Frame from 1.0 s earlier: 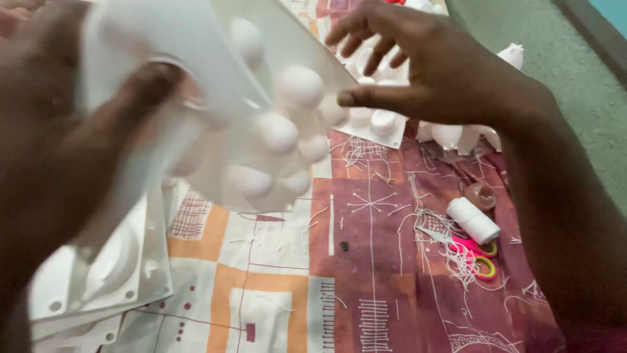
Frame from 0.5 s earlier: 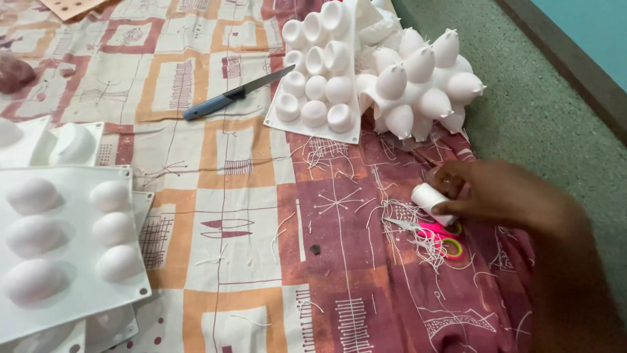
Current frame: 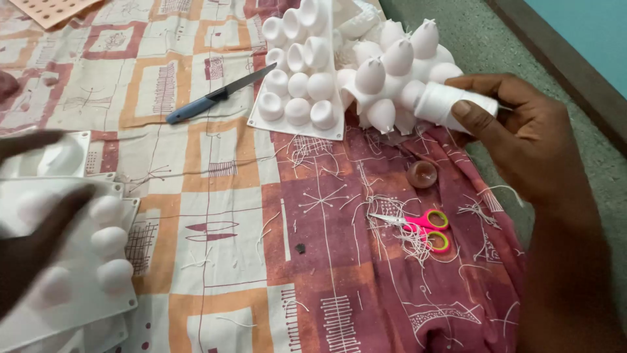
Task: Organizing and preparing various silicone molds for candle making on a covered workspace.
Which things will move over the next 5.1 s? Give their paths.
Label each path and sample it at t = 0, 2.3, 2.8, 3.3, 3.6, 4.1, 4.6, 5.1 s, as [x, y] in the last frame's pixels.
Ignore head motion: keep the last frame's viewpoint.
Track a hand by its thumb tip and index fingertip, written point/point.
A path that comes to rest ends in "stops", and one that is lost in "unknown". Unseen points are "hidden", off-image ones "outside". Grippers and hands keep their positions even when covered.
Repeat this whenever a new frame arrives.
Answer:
spool of white thread: [456, 108] hidden hidden hidden [215, 317] [233, 331] [304, 298] [283, 200]
pink and yellow scissors: [416, 226] [416, 226] [396, 222] [381, 246] [434, 212] [427, 193] stops
white mold with pointed bud cavities: [397, 76] [397, 76] [397, 76] [397, 76] [397, 76] [397, 76] [397, 76] [421, 46]
patterned maroon and cream cloth: [260, 186] [271, 175] [268, 173] [267, 178] [255, 184] stops
right hand: [454, 114]/[453, 92] [452, 247]/[454, 218] [408, 273]/[398, 240] [398, 276]/[408, 220] [462, 225]/[462, 217] [348, 282]/[329, 241] [405, 161]/[413, 125] [411, 27]/[437, 3]

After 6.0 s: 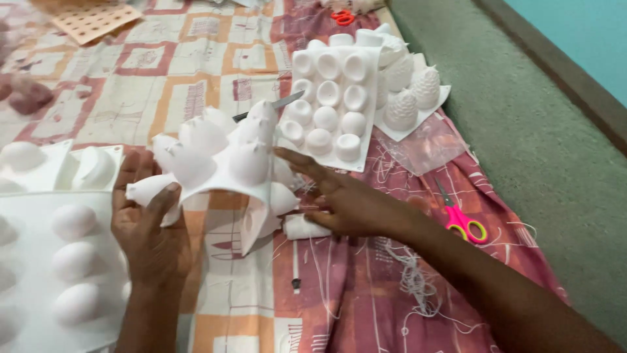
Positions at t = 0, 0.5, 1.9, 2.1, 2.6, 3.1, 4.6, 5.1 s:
white mold with pointed bud cavities: [220, 167] [210, 166] [147, 118] [147, 118] [147, 118] [147, 118] hidden hidden
blue-handled knife: [245, 115] [245, 115] [323, 176] [375, 223] stops
white mold with dimpled oval cavities: [329, 103] [329, 103] [329, 103] [329, 103] [328, 98] [208, 42] [146, 131] [146, 131]
white pinecone mold: [407, 86] [407, 86] [407, 86] [407, 86] [407, 86] [407, 86] [271, 26] [228, 66]
clear plastic bag: [423, 147] [423, 147] [423, 147] [423, 147] [423, 147] [423, 147] [423, 147] [396, 143]
left hand: [175, 189]/[135, 154] [169, 180]/[118, 156] [95, 148]/[74, 118] [116, 151]/[100, 124] [238, 162]/[235, 135] [200, 115]/[170, 61] [236, 17]/outside [210, 120]/[166, 90]
right hand: [305, 218]/[281, 154] [272, 222]/[270, 144] [336, 162]/[327, 155] [363, 175]/[360, 169] [347, 77]/[353, 59] [227, 17]/[237, 6] unknown

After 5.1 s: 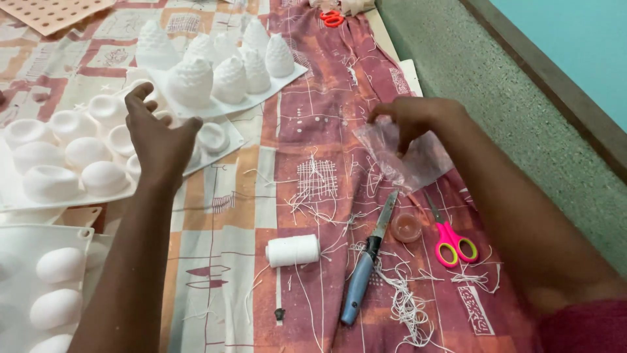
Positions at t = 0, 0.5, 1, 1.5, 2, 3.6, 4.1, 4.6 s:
clear plastic bag: [404, 155] [379, 128] [403, 154] stops
patterned maroon and cream cloth: [269, 206] [269, 206] [284, 199] [284, 190] [285, 191] [318, 206] [311, 216] [306, 210]
left hand: [197, 123]/[146, 88] [290, 118]/[269, 83] [326, 195]/[322, 163] outside [459, 206]/[440, 183] [547, 57]/[530, 72] [500, 141]/[514, 104] outside
right hand: [399, 143]/[383, 123] [382, 72]/[380, 39] [460, 101]/[457, 94] [459, 191]/[462, 177] [470, 306]/[466, 295] unknown

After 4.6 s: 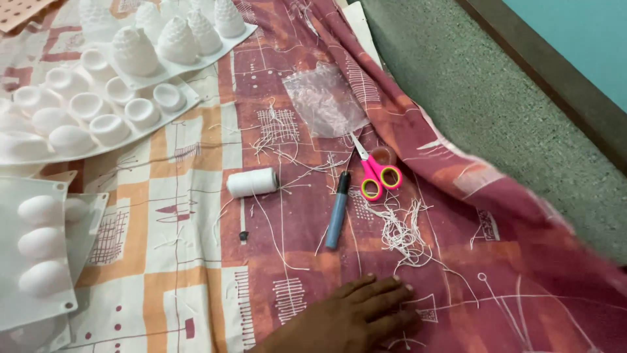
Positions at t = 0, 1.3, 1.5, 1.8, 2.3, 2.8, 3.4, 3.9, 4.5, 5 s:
spool of white thread: [252, 182] [252, 182] [252, 182] [252, 182] [252, 182] [252, 182] [252, 182] [252, 182] [242, 187] [241, 192]
pink and yellow scissors: [373, 170] [313, 108] [266, 114] [266, 114] [266, 114] [266, 114] [266, 114] [266, 114] [266, 114] [285, 138]
blue-handled knife: [344, 184] [319, 164] [232, 132] [204, 140] stops
clear plastic bag: [323, 100] [323, 100] [323, 100] [323, 100] [323, 100] [323, 100] [323, 100] [305, 95] [324, 21] [284, 49]
tangle of white thread scraps: [404, 233] [404, 233] [392, 221] [380, 191] [395, 187] [378, 189] stops
patterned maroon and cream cloth: [255, 167] [241, 164] [241, 164] [241, 164] [241, 164] [219, 172] [239, 171] [224, 169] stops
left hand: [392, 349]/[416, 314] [284, 198]/[300, 172] [188, 139]/[178, 123] [161, 157]/[121, 121] [140, 259]/[133, 223] [120, 323]/[116, 310] outside/[99, 327] [227, 240]/[225, 207] [242, 205]/[240, 172] [248, 202]/[235, 177]

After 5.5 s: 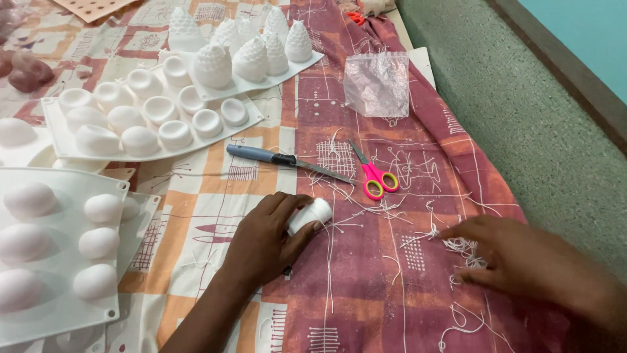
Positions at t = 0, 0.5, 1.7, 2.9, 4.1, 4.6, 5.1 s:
spool of white thread: [310, 217] [310, 214] [317, 236] [317, 236] [368, 169] [334, 170] [333, 173]
blue-handled knife: [285, 160] [285, 160] [285, 160] [304, 200] hidden [305, 172] [305, 172]
small round brown candle: [441, 187] [436, 186] [396, 114] stops
tangle of white thread scraps: [464, 250] [431, 212] stops
left hand: [318, 226]/[308, 201] [316, 224]/[310, 198] [291, 200]/[293, 187] [296, 211]/[298, 192] [335, 176]/[305, 127] [344, 183]/[335, 160] [329, 187]/[340, 163]
right hand: [454, 267]/[441, 231] [461, 229]/[470, 193] [341, 168]/[349, 161] [369, 152]/[356, 174] [382, 180]/[373, 155] [368, 190]/[364, 175] [409, 153]/[400, 153]

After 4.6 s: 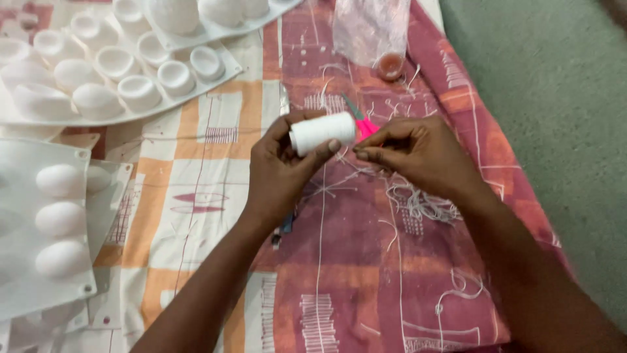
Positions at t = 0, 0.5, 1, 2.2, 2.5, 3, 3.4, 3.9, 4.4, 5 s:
spool of white thread: [322, 132] [321, 136] hidden [346, 160] stops
patterned maroon and cream cloth: [265, 162] [265, 162] [265, 162] [265, 162] [292, 226] [310, 201] [294, 170] [330, 149] [324, 151] [324, 151]
left hand: [335, 147]/[324, 120] [318, 152]/[329, 123] [339, 151]/[346, 153] [373, 309]/[371, 292] [408, 296]/[405, 268] [438, 285]/[429, 261] [409, 274]/[413, 247] [395, 261]/[402, 257] [399, 290]/[406, 301] [459, 277]/[459, 262]
right hand: [363, 154]/[359, 136] [412, 108]/[401, 109] [370, 147]/[360, 137] [466, 321]/[474, 297] [521, 335]/[525, 316] outside [437, 320]/[431, 293] [496, 324]/[495, 304] outside/[536, 351] [563, 290]/[524, 303]

